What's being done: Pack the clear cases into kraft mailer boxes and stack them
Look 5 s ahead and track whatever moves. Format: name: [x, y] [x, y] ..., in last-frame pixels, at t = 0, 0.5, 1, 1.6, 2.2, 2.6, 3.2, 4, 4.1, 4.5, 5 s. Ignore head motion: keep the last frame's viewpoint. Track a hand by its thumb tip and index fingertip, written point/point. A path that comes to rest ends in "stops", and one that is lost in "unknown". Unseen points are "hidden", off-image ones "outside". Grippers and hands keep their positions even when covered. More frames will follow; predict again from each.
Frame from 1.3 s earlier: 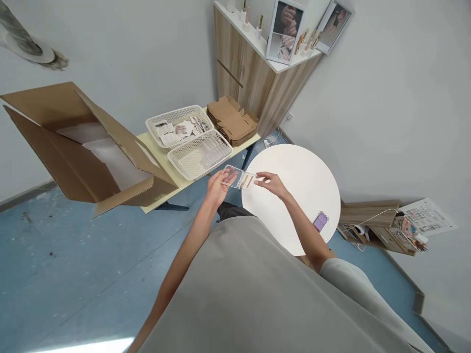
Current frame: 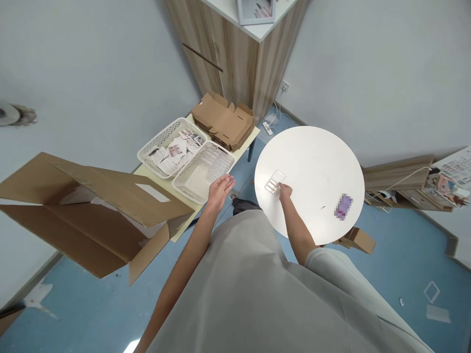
card of press-on nails: hidden hidden [178, 153] [177, 148] [228, 185] [257, 190] [259, 194] [262, 195] [260, 193] [259, 191] [261, 198]
left hand: [230, 177]/[229, 176] [192, 168]/[192, 168] [184, 170]/[184, 170] [189, 171]/[190, 173] [228, 187]/[232, 187] [256, 191]/[256, 191] [261, 197]/[259, 193] [259, 195]/[255, 194] [257, 194]/[254, 193] [262, 199]/[260, 196] [254, 197]/[254, 193]

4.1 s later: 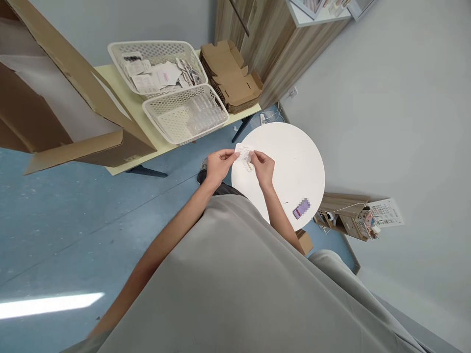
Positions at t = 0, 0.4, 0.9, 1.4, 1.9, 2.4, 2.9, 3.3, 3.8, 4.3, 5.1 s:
card of press-on nails: [244, 154] [245, 147] [244, 157] [244, 158] [248, 154] [247, 163] [249, 164] [251, 166] [249, 172] [247, 168] [246, 170]
left hand: [241, 152]/[236, 152] [245, 155]/[244, 154] [238, 150]/[237, 151] [240, 152]/[238, 154] [247, 162]/[249, 158] [243, 158]/[241, 156] [246, 161]/[242, 159] [251, 168]/[246, 166] [246, 170]/[246, 168] [244, 167]/[246, 160] [246, 165]/[250, 157]
right hand: [252, 150]/[249, 152] [241, 154]/[240, 148] [249, 155]/[248, 159] [253, 156]/[252, 155] [247, 155]/[248, 153] [254, 158]/[251, 161] [260, 160]/[258, 159] [249, 167]/[249, 168] [253, 173]/[252, 176] [250, 171]/[250, 173] [255, 170]/[256, 169]

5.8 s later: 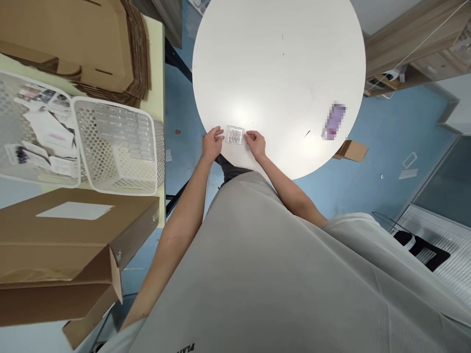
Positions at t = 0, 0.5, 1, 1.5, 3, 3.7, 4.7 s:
clear hinged plastic case: [235, 135] [236, 134] [237, 133] [236, 131] [220, 108] stops
card of press-on nails: [235, 136] [236, 135] [237, 134] [237, 133] [220, 108] stops
translucent white wrapping sheet: [54, 245] [54, 245] [54, 245] [54, 245] [54, 245] [35, 257] outside
left hand: [225, 137]/[222, 126] [228, 141]/[227, 138] [227, 140]/[227, 138] [228, 137]/[228, 135] [65, 286]/[26, 285] [33, 294]/outside outside
right hand: [244, 133]/[245, 134] [240, 144]/[240, 147] [240, 143]/[241, 148] [240, 143]/[242, 146] [22, 283]/[20, 263] outside outside

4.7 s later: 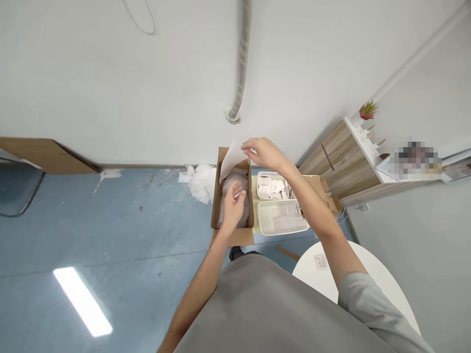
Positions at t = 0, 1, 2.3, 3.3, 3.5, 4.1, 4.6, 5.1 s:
clear hinged plastic case: [321, 262] [321, 262] [321, 262] [321, 262] [319, 262] [314, 293] stops
card of press-on nails: [321, 262] [321, 262] [321, 262] [321, 262] [318, 261] [314, 293] [314, 293] hidden
translucent white wrapping sheet: [233, 160] [389, 263] [339, 305] [335, 297] [335, 297] [335, 297] [334, 295] [336, 287]
left hand: [243, 191]/[239, 180] [357, 262]/[343, 233] [321, 291]/[312, 290] [317, 258]/[325, 261] [312, 261]/[322, 259] [310, 292]/[318, 292] [311, 293]/[318, 292] [322, 287]/[316, 286]
right hand: [244, 152]/[241, 155] [422, 301]/[411, 294] unknown

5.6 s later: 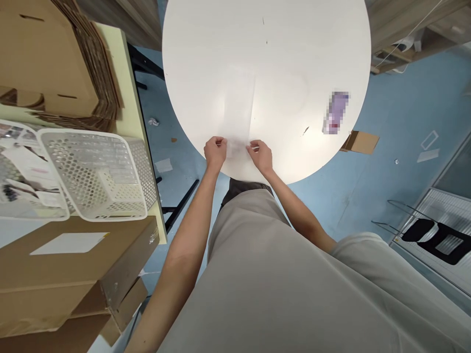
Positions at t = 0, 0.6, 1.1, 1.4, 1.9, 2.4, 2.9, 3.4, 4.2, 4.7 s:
translucent white wrapping sheet: [238, 116] [237, 119] [238, 118] [237, 120] [230, 122] [230, 122] [231, 122] [228, 114] [227, 112] [232, 126]
left hand: [225, 140]/[226, 141] [220, 141]/[220, 141] [233, 139]/[230, 148] [233, 146]/[232, 152] [231, 151]/[230, 154] [229, 151]/[225, 141] [228, 156]/[238, 145] [231, 143]/[231, 144] [235, 136]/[235, 124] [236, 154]/[235, 137]

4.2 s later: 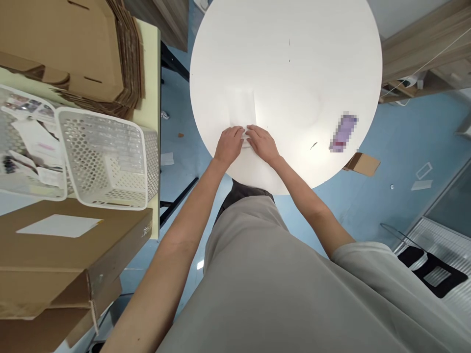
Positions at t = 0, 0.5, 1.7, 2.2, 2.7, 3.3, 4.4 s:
translucent white wrapping sheet: [243, 118] [245, 131] [246, 132] [244, 131] [247, 125] [227, 102] [224, 103]
flat kraft mailer box blank: [57, 44] [57, 44] [57, 44] [57, 44] [57, 44] [57, 44] outside
left hand: [247, 141]/[248, 130] [244, 159]/[246, 142] [239, 150]/[248, 135] [244, 141]/[241, 136] [244, 134]/[241, 127] [217, 105]/[219, 96] [110, 79]/[116, 83]
right hand: [245, 140]/[242, 133] [247, 157]/[246, 145] [246, 150]/[244, 136] [248, 133]/[248, 135] [259, 126]/[257, 125] [237, 106]/[232, 111] [143, 99]/[115, 81]

